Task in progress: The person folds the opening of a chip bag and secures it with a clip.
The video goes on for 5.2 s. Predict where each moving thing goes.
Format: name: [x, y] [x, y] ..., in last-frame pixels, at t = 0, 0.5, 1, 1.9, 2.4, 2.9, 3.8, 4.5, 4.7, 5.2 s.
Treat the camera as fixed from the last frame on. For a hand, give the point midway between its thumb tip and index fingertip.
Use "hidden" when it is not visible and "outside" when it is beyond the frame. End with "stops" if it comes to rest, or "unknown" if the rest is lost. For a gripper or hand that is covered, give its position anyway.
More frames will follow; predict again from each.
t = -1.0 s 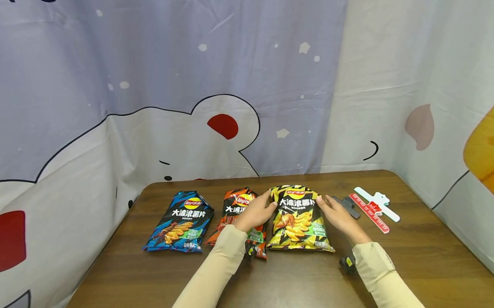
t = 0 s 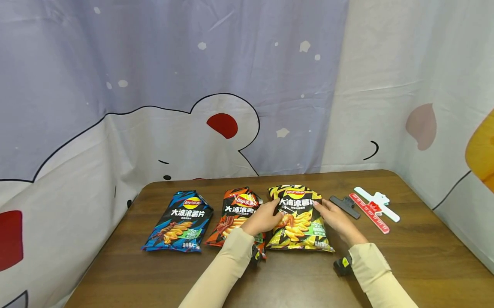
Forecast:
left hand: [282, 203] [282, 205] [282, 205] [285, 205] [286, 206] [286, 207] [284, 206] [277, 193] [278, 189] [277, 188]

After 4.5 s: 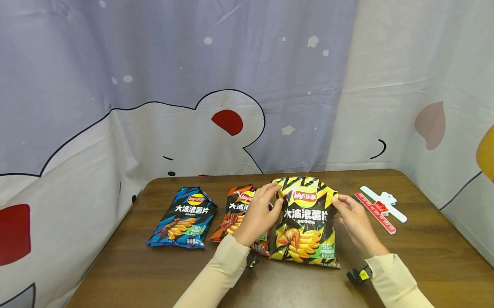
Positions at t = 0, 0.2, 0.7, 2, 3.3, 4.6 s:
yellow and black chip bag: [304, 223] [304, 224] [303, 227] [295, 242] [272, 250] [269, 255]
left hand: [282, 192] [283, 188] [282, 186] [283, 191] [270, 199] [267, 202]
right hand: [329, 197] [328, 198] [329, 202] [319, 214] [294, 219] [291, 219]

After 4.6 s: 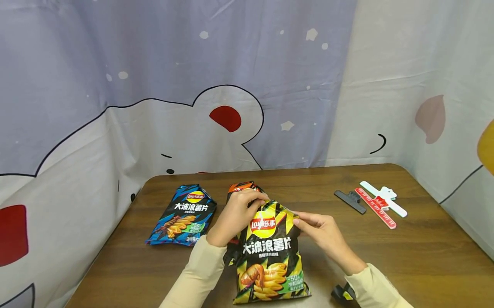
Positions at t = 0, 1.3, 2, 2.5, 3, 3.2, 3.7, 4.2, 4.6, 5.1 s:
left hand: [267, 200] [267, 203] [267, 206] [267, 206] [267, 207] [266, 208] [269, 209] stops

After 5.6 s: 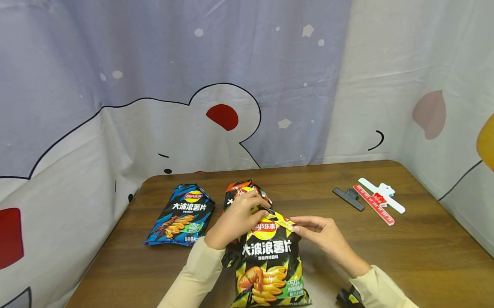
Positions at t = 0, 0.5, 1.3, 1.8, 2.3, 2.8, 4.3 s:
right hand: [291, 222] [302, 208] [319, 193] [334, 188] [341, 184] [346, 184] [346, 191]

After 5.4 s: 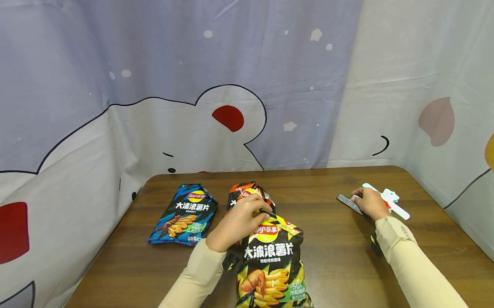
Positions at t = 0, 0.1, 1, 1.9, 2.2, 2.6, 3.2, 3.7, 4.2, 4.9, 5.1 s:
black bag clip: [352, 204] [352, 204] [352, 206] [351, 207] [350, 207] [342, 203] [328, 200] [317, 200] [306, 201] [296, 206] [295, 207]
right hand: [350, 196] [350, 196] [350, 197] [349, 199] [347, 197] [339, 193] [326, 190] [314, 189] [303, 190] [293, 194] [292, 196]

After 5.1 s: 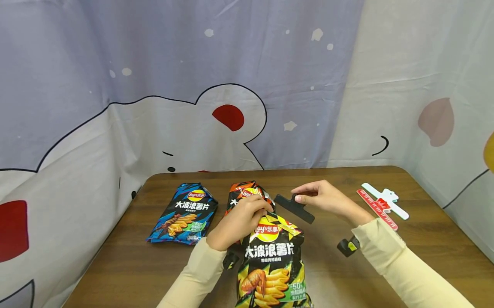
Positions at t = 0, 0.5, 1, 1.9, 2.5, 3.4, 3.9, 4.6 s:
black bag clip: [295, 207] [294, 211] [293, 212] [291, 215] [291, 217] [288, 220] stops
right hand: [292, 195] [290, 199] [290, 199] [289, 203] [289, 205] [285, 207] stops

